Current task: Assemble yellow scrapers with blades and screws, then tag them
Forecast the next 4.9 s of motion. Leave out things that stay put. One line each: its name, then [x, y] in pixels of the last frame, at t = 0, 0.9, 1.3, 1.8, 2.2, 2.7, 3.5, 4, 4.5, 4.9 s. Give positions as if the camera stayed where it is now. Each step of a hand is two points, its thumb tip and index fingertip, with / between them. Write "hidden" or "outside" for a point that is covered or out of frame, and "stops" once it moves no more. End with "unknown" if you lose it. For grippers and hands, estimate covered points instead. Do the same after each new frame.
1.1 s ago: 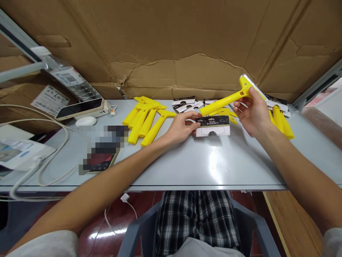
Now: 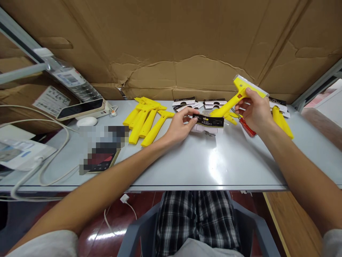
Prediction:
yellow scraper with fitted blade: [233, 102] [219, 109] [212, 112] [216, 108] [212, 112] [206, 121] [196, 132] [196, 133] [203, 138] [205, 139]
black and white card tag: [208, 124] [201, 119] [199, 117] [209, 109] [206, 116] [205, 118] [206, 116] [203, 113] [205, 115] [202, 111]
left hand: [198, 118]/[199, 115] [200, 113]/[200, 111] [202, 120]/[190, 107] [198, 124]/[202, 109] [202, 121]/[202, 117] [209, 122]/[206, 123] [209, 121]/[204, 122] [207, 119]/[206, 121] [201, 111]/[200, 115] [199, 110]/[196, 113]
right hand: [246, 87]/[242, 96] [236, 95]/[226, 102] [229, 99]/[217, 108] [237, 93]/[225, 102] [221, 103]/[214, 110] [221, 109]/[216, 109] [219, 107]/[215, 113] [211, 117]/[212, 118] [213, 114]/[215, 116] [201, 132]/[200, 120]

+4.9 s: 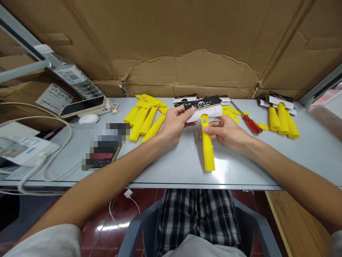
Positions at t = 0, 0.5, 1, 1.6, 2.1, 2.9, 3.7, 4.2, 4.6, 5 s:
yellow scraper with fitted blade: [206, 137] [205, 141] [195, 144] [196, 143] [196, 143] [211, 144] [274, 120] [269, 111] stops
black and white card tag: [204, 109] [193, 122] [194, 124] [194, 122] [194, 122] [201, 117] [267, 101] stops
red-handled screwdriver: [246, 119] [246, 119] [246, 119] [246, 119] [246, 119] [246, 119] [246, 119] [249, 120] [236, 121] [219, 122]
yellow plastic clamp plate: [263, 127] [263, 127] [263, 127] [263, 127] [263, 127] [263, 127] hidden hidden hidden [241, 125]
left hand: [200, 107]/[197, 111] [191, 124]/[190, 116] [186, 121]/[188, 118] [184, 152]/[183, 138] [184, 152]/[184, 138] [182, 151]/[183, 142] [182, 151]/[183, 141] [182, 152]/[183, 142] [182, 152]/[183, 142] [182, 141]/[182, 132]
right hand: [202, 130]/[202, 118] [200, 135]/[200, 125] [203, 135]/[196, 133] [207, 155]/[207, 136] [209, 150]/[209, 134] [205, 128]/[206, 123] [265, 109]/[269, 103] [262, 130]/[259, 130] [245, 125]/[238, 120] [233, 109]/[236, 111]

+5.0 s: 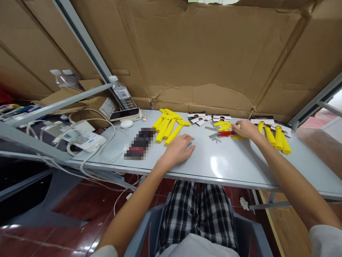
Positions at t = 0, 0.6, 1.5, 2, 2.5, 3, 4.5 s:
red-handled screwdriver: [221, 134] [223, 136] [235, 134] [231, 131] stops
yellow scraper body: [176, 132] [178, 132] [178, 130] [203, 134] [207, 138] [205, 138] [203, 141]
left hand: [194, 145]/[194, 139] [188, 127]/[188, 126] [183, 127]/[184, 117] [208, 130]/[195, 114] [209, 126]/[206, 130] [206, 128]/[204, 127] [206, 129]/[204, 127]
right hand: [233, 125]/[236, 127] [232, 129]/[237, 129] [233, 128]/[235, 129] [208, 137]/[208, 137] [203, 144]/[201, 140] [224, 132]/[222, 132] [233, 129]/[230, 130]

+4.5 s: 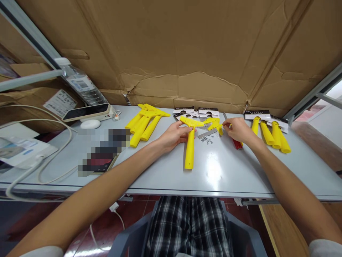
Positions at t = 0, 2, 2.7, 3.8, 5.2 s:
yellow scraper body: [190, 143] [190, 144] [190, 144] [191, 154] [189, 155]
steel scraper blade: [208, 133] hidden [206, 134] [203, 125] [197, 136]
left hand: [194, 128]/[192, 125] [195, 129]/[193, 125] [195, 129]/[193, 125] [197, 139]/[198, 127] [198, 141]/[200, 132]

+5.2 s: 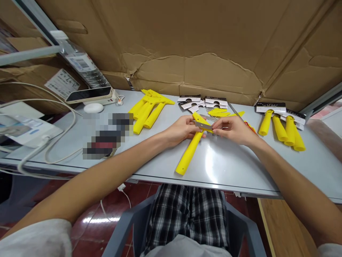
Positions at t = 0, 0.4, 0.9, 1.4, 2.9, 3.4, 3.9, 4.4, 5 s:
yellow scraper body: [193, 146] [192, 145] [189, 144] [186, 152] [187, 144] [188, 144] [191, 147] [205, 146] [209, 147]
steel scraper blade: [204, 126] [206, 120] [220, 116] [214, 134] [198, 116] [199, 116] [201, 119] [205, 118] [208, 119]
left hand: [204, 131]/[207, 122] [204, 129]/[204, 123] [204, 124]/[205, 123] [212, 134]/[212, 136] [204, 119]/[199, 123] [201, 118]/[199, 124] [201, 119]/[198, 126] [198, 119]/[195, 124] [200, 121]/[199, 124]
right hand: [211, 131]/[213, 131] [213, 129]/[216, 128] [228, 113]/[230, 105] [211, 128]/[212, 120] [206, 124]/[208, 131] [206, 125]/[210, 131] [205, 126]/[206, 133] [215, 120]/[214, 125] [213, 122]/[217, 128]

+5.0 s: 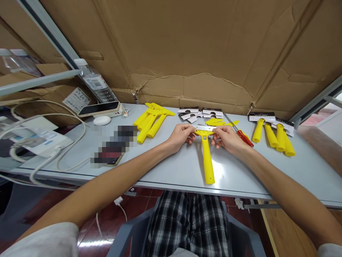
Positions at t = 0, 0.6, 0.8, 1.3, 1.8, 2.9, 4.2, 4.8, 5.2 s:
yellow scraper body: [207, 153] [206, 156] [207, 156] [205, 156] [207, 156] [206, 160] [225, 134] [225, 135] [218, 143]
steel scraper blade: [205, 128] [203, 131] [204, 132] [202, 131] [203, 130] [204, 135] [223, 114] [223, 114] [214, 120]
yellow plastic clamp plate: hidden hidden hidden hidden hidden hidden [213, 119] [208, 116] [201, 113]
left hand: [198, 130]/[197, 133] [196, 134]/[194, 122] [196, 132]/[195, 124] [193, 131]/[193, 123] [194, 131]/[193, 124] [199, 135]/[197, 127] [212, 127]/[211, 126] [205, 119]/[205, 117] [198, 116]/[195, 114]
right hand: [209, 131]/[214, 136] [209, 133]/[208, 129] [210, 133]/[209, 129] [210, 133]/[210, 130] [211, 133]/[211, 129] [209, 135]/[208, 132] [233, 117]/[233, 114] [233, 117]/[233, 114] [225, 122]/[224, 119]

